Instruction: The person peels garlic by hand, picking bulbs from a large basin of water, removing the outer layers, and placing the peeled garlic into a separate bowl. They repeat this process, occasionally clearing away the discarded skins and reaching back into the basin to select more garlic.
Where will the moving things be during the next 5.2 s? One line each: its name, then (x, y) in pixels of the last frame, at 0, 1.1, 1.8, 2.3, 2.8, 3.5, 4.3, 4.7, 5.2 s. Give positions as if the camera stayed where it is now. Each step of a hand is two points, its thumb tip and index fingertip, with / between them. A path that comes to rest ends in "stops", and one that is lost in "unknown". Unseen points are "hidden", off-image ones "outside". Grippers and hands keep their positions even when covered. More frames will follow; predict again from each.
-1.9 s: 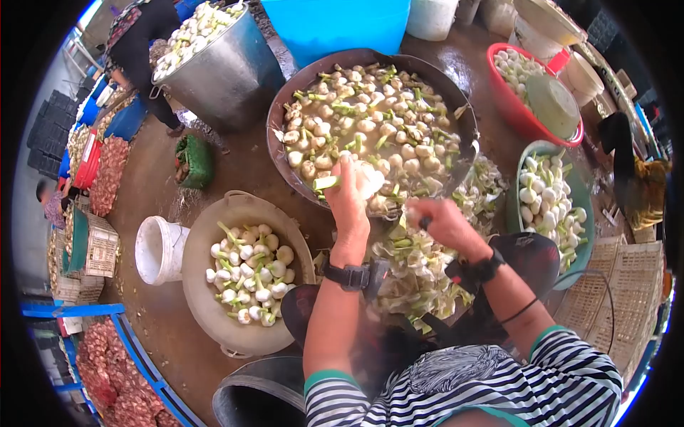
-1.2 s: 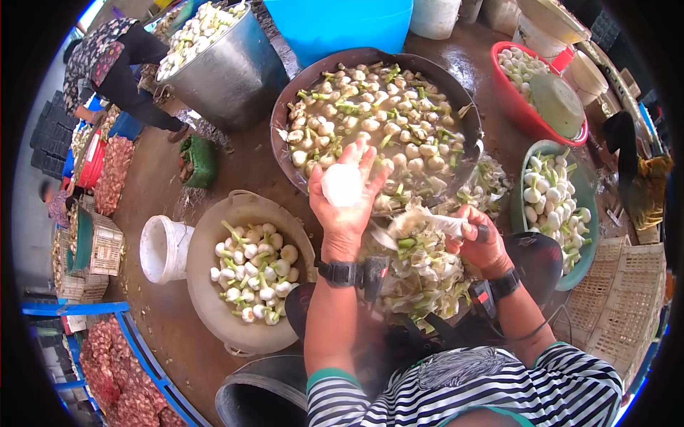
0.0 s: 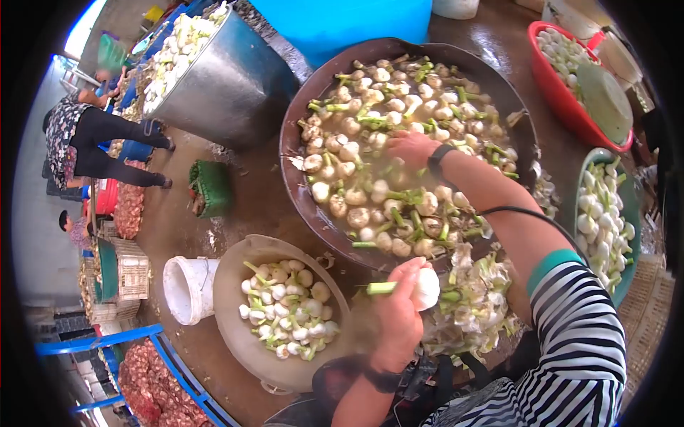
small knife: hidden (444, 258) (472, 268) (489, 274) (496, 293) (461, 279) (499, 313) (497, 306) (494, 296)
garlic bulb with green stem: (421, 288) (414, 288) (421, 332) (425, 326) (437, 333) (453, 357) (445, 303) (471, 347) (465, 321)
garlic bulb with green stem: hidden (426, 264) (447, 289) (436, 285) (449, 290) (494, 343) (519, 291) (459, 316) (450, 288)
left hand: (411, 269)/(418, 261) (438, 276)/(400, 253) (412, 298)/(451, 278) (428, 298)/(433, 267) (439, 314)/(444, 266) (491, 345)/(498, 320) (435, 268)/(447, 267) (490, 315)/(490, 307) (477, 293)/(475, 297)
right hand: (403, 163)/(390, 157) (425, 250)/(420, 239) (480, 252)/(462, 254) (479, 258)/(466, 253) (492, 286)/(480, 265) (475, 266)/(462, 260) (498, 294)/(495, 291) (499, 292)/(503, 287) (494, 277)/(492, 274)

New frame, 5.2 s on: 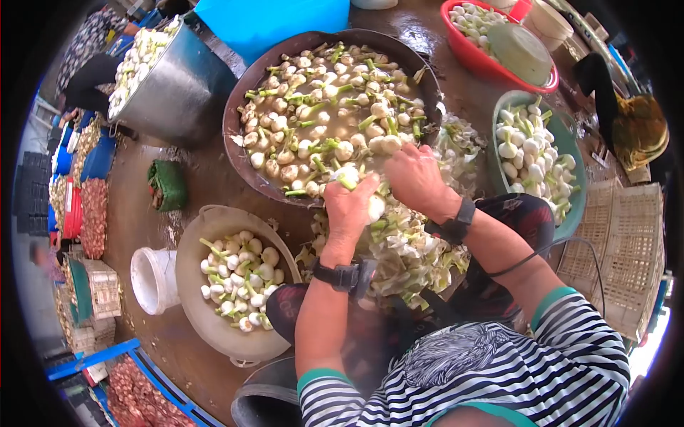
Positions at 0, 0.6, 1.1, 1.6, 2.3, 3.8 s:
small knife: (400, 189) (399, 187) (391, 227) hidden hidden (365, 165)
garlic bulb with green stem: (372, 206) (374, 217) (359, 189) (564, 125) hidden hidden
garlic bulb with green stem: (348, 176) (355, 186) (374, 189) (560, 116) hidden hidden
left hand: (374, 177)/(374, 183) (382, 188)/(370, 183) (333, 169)/(349, 162) (405, 230)/(384, 211) (376, 178)/(374, 172) (354, 180)/(323, 151)
right hand: (395, 173)/(394, 173) (387, 173)/(390, 175) (382, 214)/(365, 180) (564, 134)/(561, 116) (351, 106)/(343, 102) (347, 159)/(334, 153)

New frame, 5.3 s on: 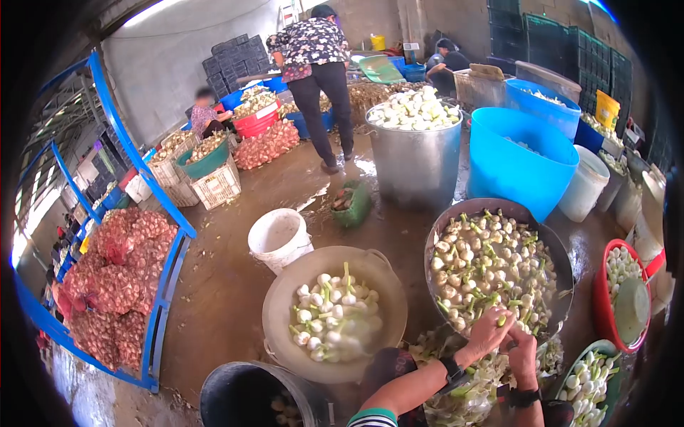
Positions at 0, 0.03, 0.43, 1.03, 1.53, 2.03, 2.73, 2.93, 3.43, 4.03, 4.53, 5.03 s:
small knife: (510, 346) (510, 345) (505, 342) (529, 349) (515, 319) (504, 349) hidden hidden hidden hidden (505, 296) (515, 325)
garlic bulb with green stem: (502, 322) (502, 322) (503, 324) (503, 338) (500, 306) (494, 301) (603, 354) hidden hidden hidden hidden hidden
garlic bulb with green stem: hidden hidden hidden hidden hidden hidden hidden hidden hidden (514, 263) (501, 290) (502, 314)
left hand: (513, 317)/(509, 315) (513, 317)/(509, 314) (512, 318)/(509, 316) (516, 321)/(525, 309) (508, 302)/(504, 306) (486, 286)/(503, 287) (508, 321)/(508, 333) (509, 323)/(511, 331) (499, 328)/(500, 325) (501, 322)/(498, 313) (504, 302)/(495, 280) (504, 328)/(502, 301)
right hand: (506, 335)/(503, 329) (507, 335)/(503, 331) (511, 338)/(508, 338) (517, 343)/(511, 336) (517, 317)/(518, 316) (504, 352)/(504, 336) (602, 361)/(606, 352) (574, 308)/(573, 299) (470, 266)/(464, 262) (512, 266)/(512, 270) (500, 286)/(498, 281) (508, 316)/(504, 307)

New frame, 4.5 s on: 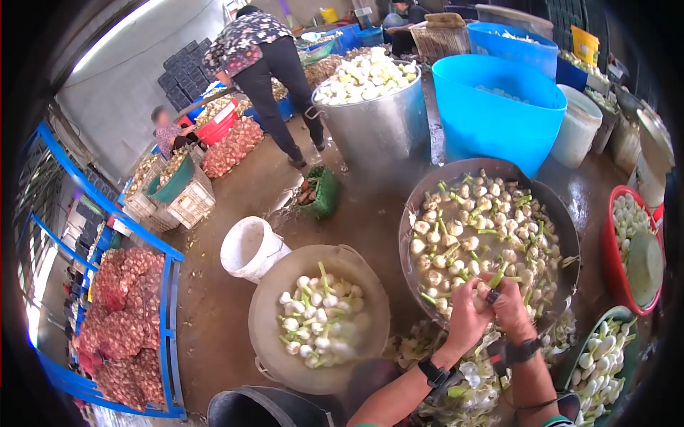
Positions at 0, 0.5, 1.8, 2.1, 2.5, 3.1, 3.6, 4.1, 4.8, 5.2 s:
small knife: (492, 297) (504, 338) hidden (497, 336) (497, 350) (504, 370) hidden hidden (518, 350) (525, 357)
garlic bulb with green stem: (486, 290) (488, 322) (489, 318) (492, 315) (483, 324) (480, 330) (483, 335) (491, 338) stops
garlic bulb with green stem: hidden hidden hidden hidden hidden hidden hidden (546, 273) (518, 330) (513, 334)
left hand: (491, 304)/(477, 279) (492, 339)/(488, 303) (475, 302)/(493, 300) (490, 310)/(498, 297) (480, 298)/(496, 297) (482, 308)/(494, 305) (492, 313)/(494, 306) (503, 318)/(496, 302) (508, 354)/(506, 321) (501, 349)/(500, 317)
right hand: (483, 287)/(483, 276) (493, 329)/(489, 316) (501, 372)/(502, 367) (505, 337)/(503, 321) (501, 342)/(497, 341) (506, 364)/(508, 350) (524, 285)/(521, 271) (540, 273)/(535, 276) (515, 337)/(514, 318) (518, 344)/(513, 336)

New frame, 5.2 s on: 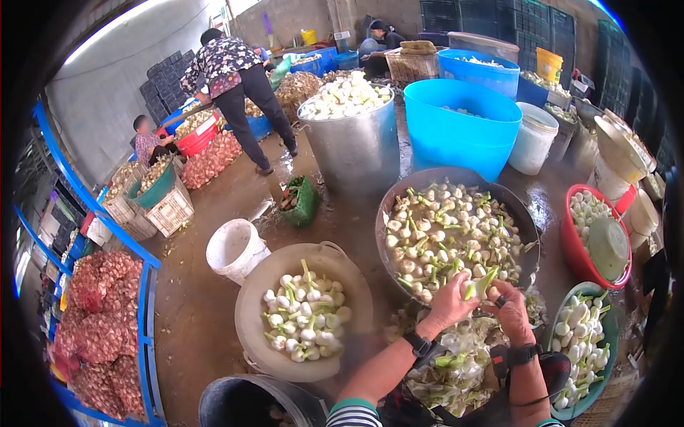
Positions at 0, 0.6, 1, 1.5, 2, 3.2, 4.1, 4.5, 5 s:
small knife: (499, 302) (498, 305) (497, 308) (496, 310) hidden (490, 282) (487, 272) (491, 296) hidden
garlic bulb with green stem: (468, 294) (468, 316) (465, 322) (464, 317) (462, 315) (439, 355) (442, 312) (454, 311) (558, 284)
garlic bulb with green stem: (484, 286) (485, 292) (489, 301) (479, 298) (482, 300) (477, 271) (472, 264) hidden hidden
left hand: (476, 302)/(470, 276) (484, 297)/(487, 286) (479, 307)/(489, 289) (476, 298)/(482, 283) (478, 307)/(482, 295) (461, 347)/(453, 340) (452, 295)/(451, 297) (459, 289)/(464, 294) (475, 306)/(474, 320)
right hand: (490, 290)/(484, 286) (496, 299)/(491, 295) (500, 299)/(491, 292) (497, 307)/(489, 291) (499, 314)/(497, 300) (487, 271)/(482, 259) (481, 265)/(475, 256) (486, 287)/(487, 277) (557, 295)/(557, 279)

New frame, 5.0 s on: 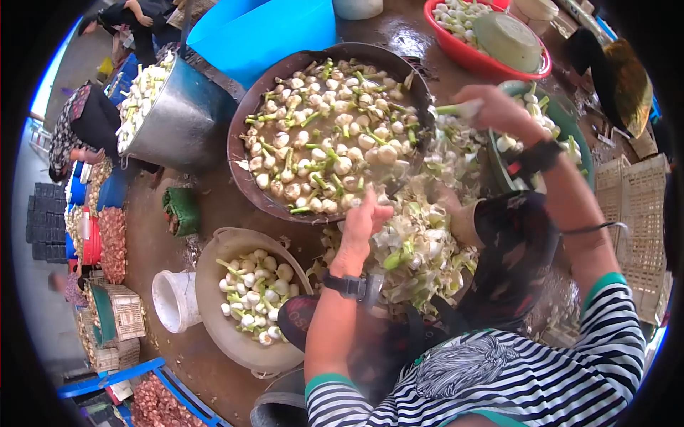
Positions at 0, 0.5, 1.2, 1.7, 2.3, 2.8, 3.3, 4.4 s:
small knife: hidden hidden hidden (324, 150) (371, 171) hidden hidden hidden
garlic bulb with green stem: hidden hidden (345, 98) (308, 168) (341, 190) (374, 160) (385, 151) (316, 185)
left hand: (373, 194)/(386, 206) (391, 196)/(389, 188) (367, 192)/(369, 183) (331, 174)/(306, 165) (320, 189)/(339, 173) (391, 164)/(350, 156) (392, 152)/(383, 151) (291, 183)/(308, 168)
right hand: (471, 122)/(457, 103) (400, 107)/(392, 101) (354, 100)/(345, 99) (303, 155)/(298, 152) (356, 168)/(348, 170) (394, 164)/(386, 167) (415, 151)/(407, 153) (403, 251)/(397, 250)

